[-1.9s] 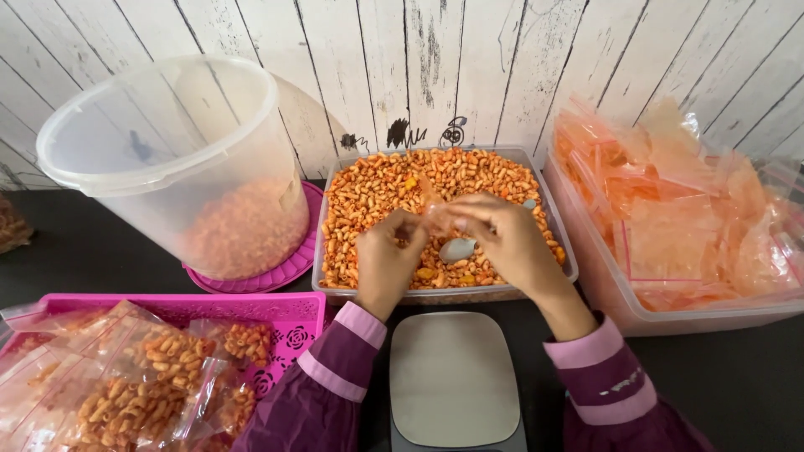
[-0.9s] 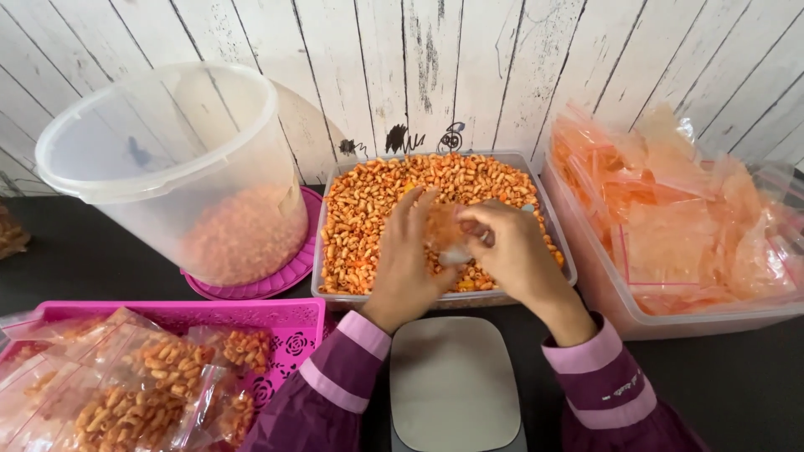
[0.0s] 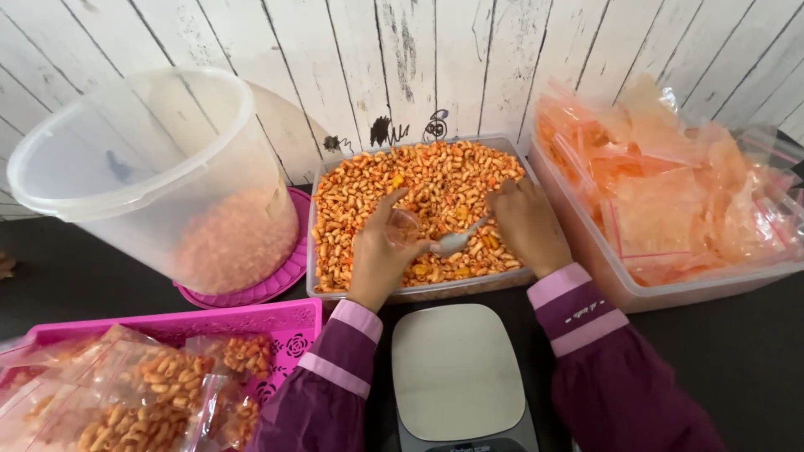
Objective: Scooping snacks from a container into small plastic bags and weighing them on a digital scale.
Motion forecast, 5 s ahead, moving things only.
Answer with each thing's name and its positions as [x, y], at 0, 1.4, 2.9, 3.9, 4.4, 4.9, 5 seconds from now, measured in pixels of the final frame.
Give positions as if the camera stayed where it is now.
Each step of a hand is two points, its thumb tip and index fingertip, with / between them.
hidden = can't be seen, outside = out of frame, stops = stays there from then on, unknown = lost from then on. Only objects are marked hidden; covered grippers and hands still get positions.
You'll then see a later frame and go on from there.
metal spoon: [475, 229] [460, 199] [448, 198] [464, 225] stops
small clear zip bag: [402, 229] [405, 230] [404, 228] [418, 257] [450, 364] [453, 376] [453, 376]
left hand: [444, 246]/[408, 191] [424, 241]/[402, 216] [430, 238]/[411, 211] [405, 228]/[433, 174] [444, 339]/[451, 320] [415, 333]/[404, 300] [411, 328]/[399, 295]
right hand: [501, 214]/[492, 209] [492, 168]/[496, 156] [467, 171]/[467, 162] [420, 241]/[416, 225] [467, 336]/[461, 325] [493, 334]/[487, 307] [498, 329]/[494, 304]

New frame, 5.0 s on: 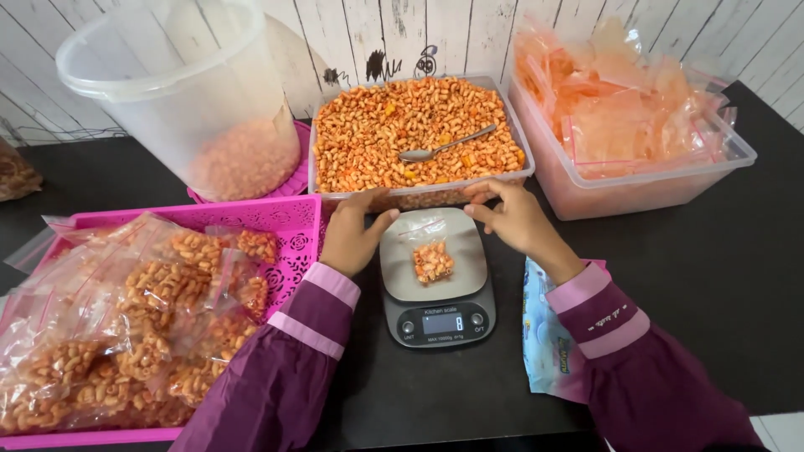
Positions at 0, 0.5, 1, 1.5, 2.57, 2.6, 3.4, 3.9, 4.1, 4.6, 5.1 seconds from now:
small clear zip bag: [431, 251] [431, 251] [415, 230] [254, 234] hidden hidden hidden hidden hidden hidden hidden
small clear zip bag: hidden hidden hidden hidden hidden hidden [624, 82] [606, 95] [640, 83] [484, 66] [440, 105]
left hand: [397, 212]/[388, 188] [403, 222]/[399, 198] [405, 215]/[407, 207] [220, 227]/[228, 229] [397, 192]/[397, 175] [407, 180]/[406, 166] [455, 148]/[461, 138] [567, 130]/[582, 128] [567, 144]/[586, 142] [488, 81]/[462, 42] [428, 121]/[423, 121]
right hand: [469, 211]/[467, 194] [452, 213]/[448, 194] [409, 209]/[406, 199] [406, 146]/[406, 143] [445, 102]/[446, 102] [453, 91]/[455, 91] [637, 71]/[637, 51] [628, 94]/[618, 93] [690, 53]/[692, 45] [534, 41]/[538, 43] [474, 99]/[484, 93]

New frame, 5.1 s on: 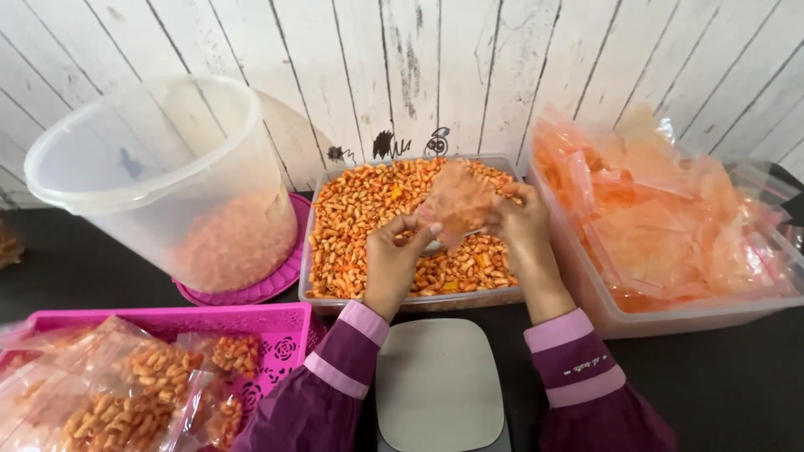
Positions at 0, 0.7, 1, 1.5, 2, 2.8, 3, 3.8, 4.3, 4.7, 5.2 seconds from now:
metal spoon: [457, 237] [457, 237] [457, 237] [457, 237] [457, 237] [459, 229] [495, 215] [490, 199] [433, 207] [466, 220] [495, 205]
small clear zip bag: [457, 203] [421, 229] [433, 229] [428, 230] [437, 233] [396, 222] [396, 224] [390, 224] [399, 228] [388, 219] [399, 229]
left hand: [444, 226]/[438, 225] [436, 220]/[431, 225] [441, 223]/[436, 229] [424, 238]/[416, 248] [454, 248]/[433, 206] [426, 235]/[398, 200] [416, 240]/[395, 201] [413, 233]/[390, 208] [430, 236]/[403, 214] [415, 223]/[386, 196] [417, 243]/[397, 216]
right hand: [496, 195]/[507, 188] [423, 238]/[421, 222] [443, 224]/[440, 213] [449, 229]/[436, 231] [433, 246]/[421, 226] [491, 236]/[488, 227] [521, 174]/[510, 174] [541, 172]/[529, 167] [461, 189]/[451, 182] [488, 195]/[481, 194] [539, 184]/[536, 175]

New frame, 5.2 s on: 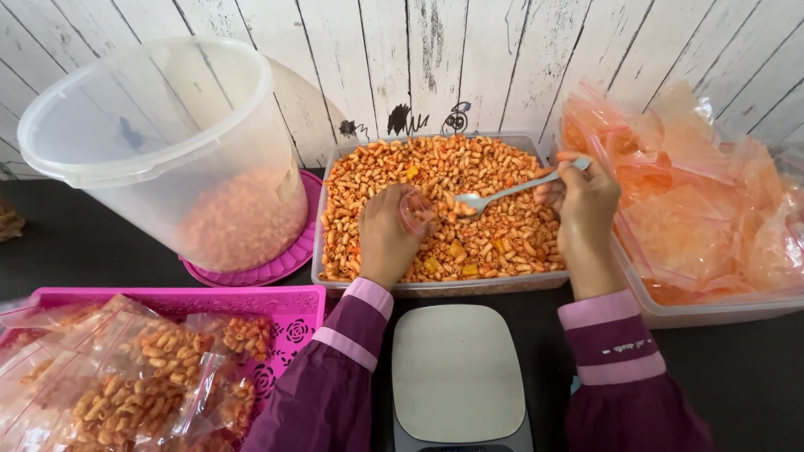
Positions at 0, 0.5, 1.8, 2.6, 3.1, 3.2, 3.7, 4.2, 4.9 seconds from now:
metal spoon: [516, 188] [498, 182] [487, 234] [487, 234] [487, 234] [487, 234] [487, 234] [488, 230] [489, 226]
small clear zip bag: [416, 212] [416, 213] [468, 366] [465, 378] [465, 378] [465, 378] [457, 374] [456, 243] [428, 201]
left hand: [433, 227]/[413, 198] [443, 223]/[420, 185] [439, 349]/[452, 319] [430, 329]/[426, 287] [432, 334]/[431, 293] [432, 334]/[432, 295] [452, 364]/[437, 286] [468, 288]/[461, 261] [441, 220]/[438, 211]
right hand: [568, 167]/[565, 156] [561, 155]/[560, 146] [482, 332]/[478, 308] [512, 316]/[513, 296] [489, 311]/[488, 295] [484, 315]/[485, 300] [456, 348]/[452, 311] [484, 226]/[490, 203] [522, 216]/[530, 214]

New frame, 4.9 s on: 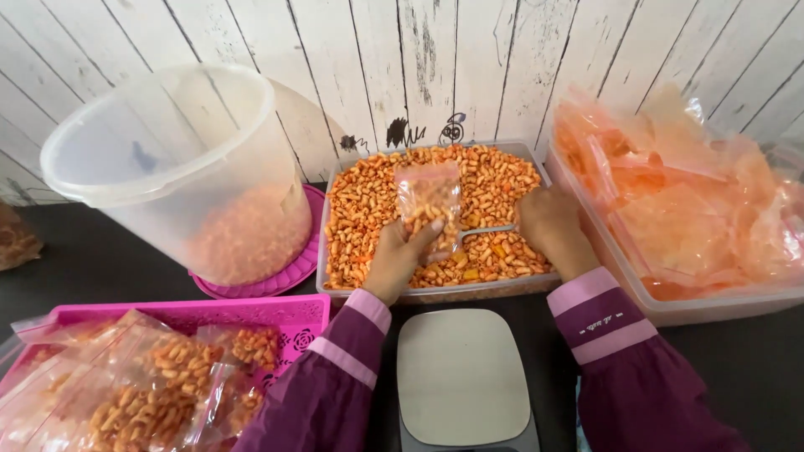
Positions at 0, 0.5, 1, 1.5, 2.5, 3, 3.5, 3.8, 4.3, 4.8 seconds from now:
metal spoon: [490, 230] [542, 137] [532, 151] [505, 176] [503, 181] [481, 235] stops
small clear zip bag: [428, 207] [448, 222] [454, 227] [452, 226] [420, 216] [423, 219] [462, 380] [466, 374] [466, 374] [458, 377]
left hand: [441, 225]/[438, 217] [448, 244]/[448, 237] [452, 246]/[454, 240] [446, 231]/[443, 222] [409, 223]/[407, 215] [436, 239]/[424, 229] [448, 353]/[447, 333] [425, 342]/[420, 311] [430, 342]/[426, 311] [435, 355]/[428, 306]
right hand: [521, 219]/[529, 217] [570, 103]/[576, 111] [582, 104]/[587, 108] [541, 138]/[540, 131] [554, 158]/[556, 148] [473, 200]/[474, 183] [462, 345]/[459, 338] [492, 334]/[488, 308] [501, 312]/[498, 292] [455, 342]/[447, 304]

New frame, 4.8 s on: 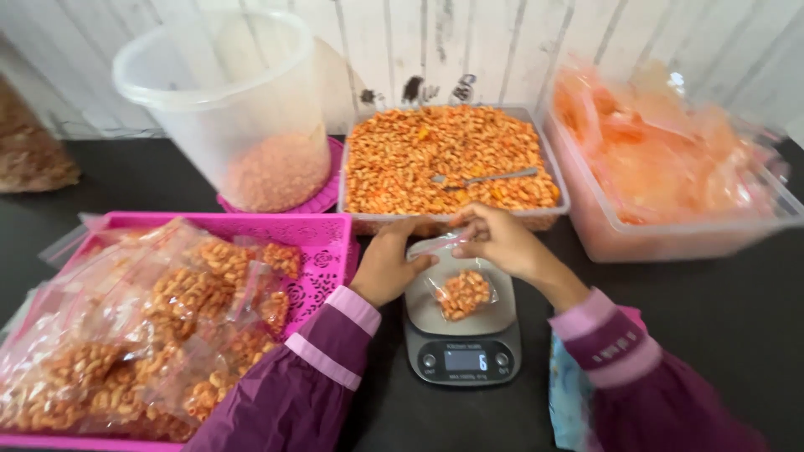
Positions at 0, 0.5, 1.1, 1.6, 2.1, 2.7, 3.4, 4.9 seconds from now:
small clear zip bag: [457, 279] [409, 251] [231, 326] hidden hidden hidden hidden hidden
small clear zip bag: hidden hidden hidden hidden [624, 158] [663, 118] [690, 145] outside
orange-stained clear zip bag: hidden hidden hidden hidden hidden [629, 110] [647, 120] [660, 172]
left hand: [440, 260]/[435, 221] [391, 225]/[399, 232] [216, 311]/[192, 276] [461, 214]/[461, 187] [494, 194]/[501, 181] [500, 191]/[509, 181] [644, 153]/[633, 134] [606, 177]/[595, 177]
right hand: [456, 253]/[451, 223] [417, 214]/[417, 211] [453, 152]/[450, 148] [649, 103]/[648, 99] [637, 167]/[621, 150] [692, 100]/[696, 85] [713, 118]/[719, 108] outside

